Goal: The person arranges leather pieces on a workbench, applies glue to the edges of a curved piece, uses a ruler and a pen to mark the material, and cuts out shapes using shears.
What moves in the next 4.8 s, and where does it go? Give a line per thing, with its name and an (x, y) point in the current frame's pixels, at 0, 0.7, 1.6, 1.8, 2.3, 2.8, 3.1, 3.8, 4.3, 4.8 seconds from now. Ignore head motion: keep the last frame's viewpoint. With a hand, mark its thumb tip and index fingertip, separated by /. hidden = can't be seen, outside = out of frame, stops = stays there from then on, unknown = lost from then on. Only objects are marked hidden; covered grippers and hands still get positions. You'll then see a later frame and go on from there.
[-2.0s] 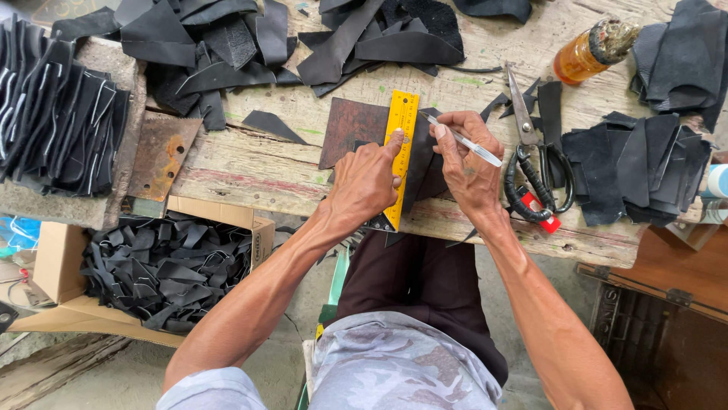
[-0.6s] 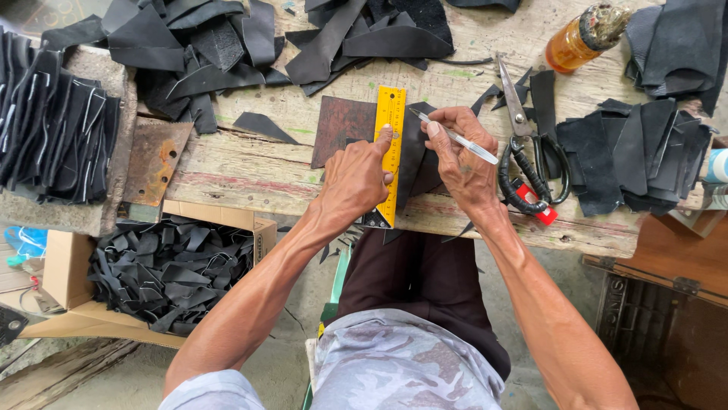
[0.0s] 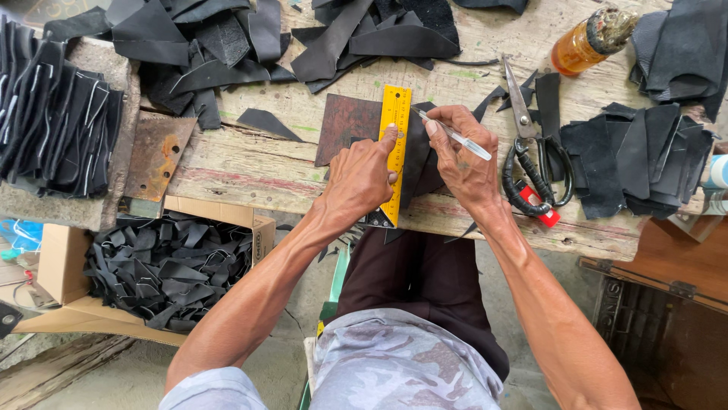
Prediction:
yellow try square ruler: (394, 148) (397, 147) (265, 136) stops
clear ballpoint pen: (454, 134) (459, 191) (467, 59) stops
black-handled shears: (529, 137) (529, 137) (529, 137) (537, 134) (553, 147) (557, 250) (481, 282) (418, 281) stops
tapered black leather piece: (416, 153) (416, 153) (416, 153) (416, 153) (423, 155) (364, 163) (378, 183) (367, 195) stops
left hand: (391, 178)/(390, 126) (394, 178)/(392, 127) (282, 155)/(256, 115) (390, 130)/(383, 83) (432, 122)/(437, 98) (382, 195)/(377, 153) (397, 201)/(397, 167) (401, 215)/(388, 163) stops
right hand: (430, 122)/(431, 116) (427, 180)/(427, 178) (554, 150)/(567, 131) (543, 183)/(558, 153) (574, 189)/(587, 155) (533, 325)/(526, 273) (446, 306)/(473, 303) (405, 299)/(425, 294) (408, 297)/(430, 301) (411, 298)/(431, 303)

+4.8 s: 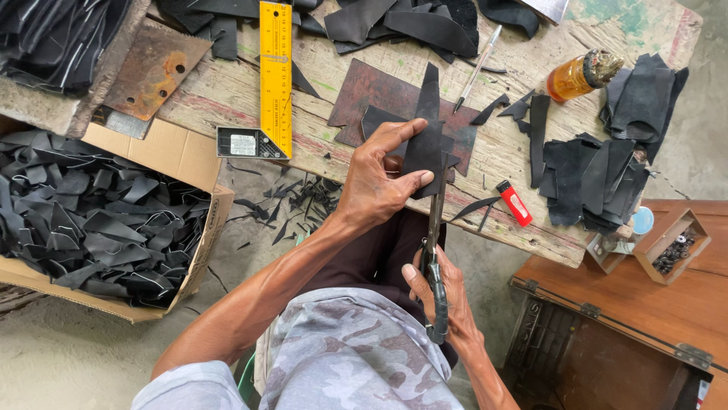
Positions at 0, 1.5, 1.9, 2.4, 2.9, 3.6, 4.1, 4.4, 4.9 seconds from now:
tapered black leather piece: (424, 137) (422, 137) (421, 135) (429, 156) (429, 157) (430, 159) (434, 179) stops
left hand: (429, 179)/(425, 123) (425, 178)/(422, 123) (421, 164)/(424, 131) (428, 178)/(433, 130) (429, 180)/(434, 132) (430, 181)/(433, 135) (431, 192)/(440, 146) stops
right hand: (403, 266)/(416, 275) (414, 272)/(420, 287) (409, 272)/(420, 287) (411, 264)/(420, 273) (416, 267)/(420, 278) (414, 267)/(422, 289) (411, 260)/(420, 270) (416, 264)/(421, 274) (418, 269)/(422, 283)

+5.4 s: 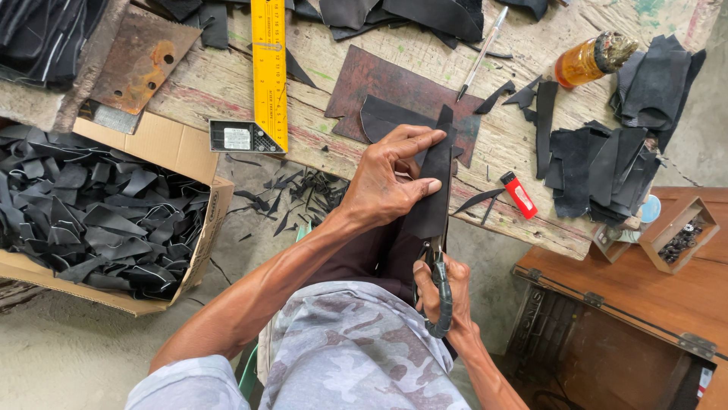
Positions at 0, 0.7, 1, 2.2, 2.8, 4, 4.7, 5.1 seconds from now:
black-handled shears: (435, 247) (437, 246) (435, 249) (433, 251) (434, 256) (441, 251) (437, 255) (544, 155)
tapered black leather piece: (436, 173) (430, 188) (431, 190) (430, 196) (426, 203) (430, 213) (429, 214) (389, 142)
left hand: (435, 188)/(444, 136) (434, 177)/(441, 140) (435, 181)/(442, 145) (434, 184)/(441, 148) (432, 181)/(438, 161) (434, 194)/(445, 154) (433, 196)/(446, 158) (378, 118)/(378, 97)
right hand: (418, 263)/(422, 280) (407, 261)/(417, 270) (409, 260)/(419, 274) (415, 259)/(421, 277) (413, 264)/(414, 273) (420, 265)/(419, 267) (410, 262)/(412, 271) (506, 180)/(537, 190)

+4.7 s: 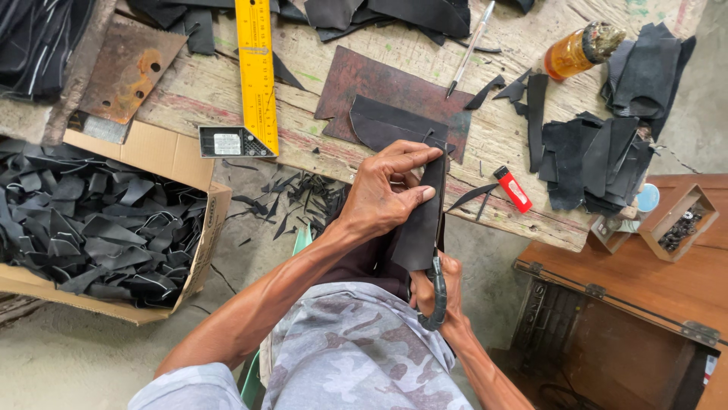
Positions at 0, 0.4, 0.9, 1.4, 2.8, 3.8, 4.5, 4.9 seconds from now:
black-handled shears: (436, 253) (540, 147) (528, 107) (528, 91) stops
tapered black leather piece: (422, 212) (380, 141) (435, 66) (435, 53) (435, 53) (423, 58) stops
left hand: (429, 193)/(441, 154) (371, 116)/(371, 95) (431, 64)/(443, 50) (409, 37)/(427, 22) (364, 41)/(396, 11) (368, 64)/(399, 17) (371, 60)/(393, 13) (367, 61)/(383, 45)
right hand: (410, 259)/(413, 269) (507, 174)/(539, 183) (528, 136)/(543, 121) (494, 124)/(496, 110) (506, 121)/(502, 113) (462, 84)/(465, 69) (456, 85)/(462, 73) (457, 86)/(463, 66)

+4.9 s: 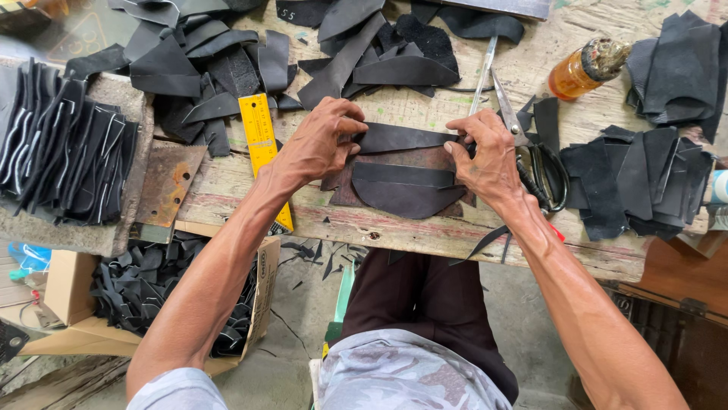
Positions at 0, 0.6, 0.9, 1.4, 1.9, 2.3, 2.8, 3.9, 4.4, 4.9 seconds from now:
long black leather scrap: (341, 64) (341, 64) (341, 64) (341, 64) (341, 64) (341, 64) (310, 63) (412, 161) stops
thin black leather sliver: hidden (454, 191) (460, 196) (381, 209) (306, 222) hidden hidden (242, 193) stops
left hand: (355, 149)/(366, 131) (343, 153)/(348, 127) (315, 222)/(315, 197) (349, 282)/(350, 260) (297, 208)/(295, 203) (325, 85)/(309, 45) (331, 87)/(329, 71) (353, 160)/(347, 143) stops
right hand: (449, 147)/(449, 129) (476, 197)/(472, 192) (491, 198)/(486, 191) (495, 199)/(496, 194) (401, 279)/(408, 275) (436, 267)/(445, 278) (450, 241)/(448, 232) (466, 163)/(465, 152) stops

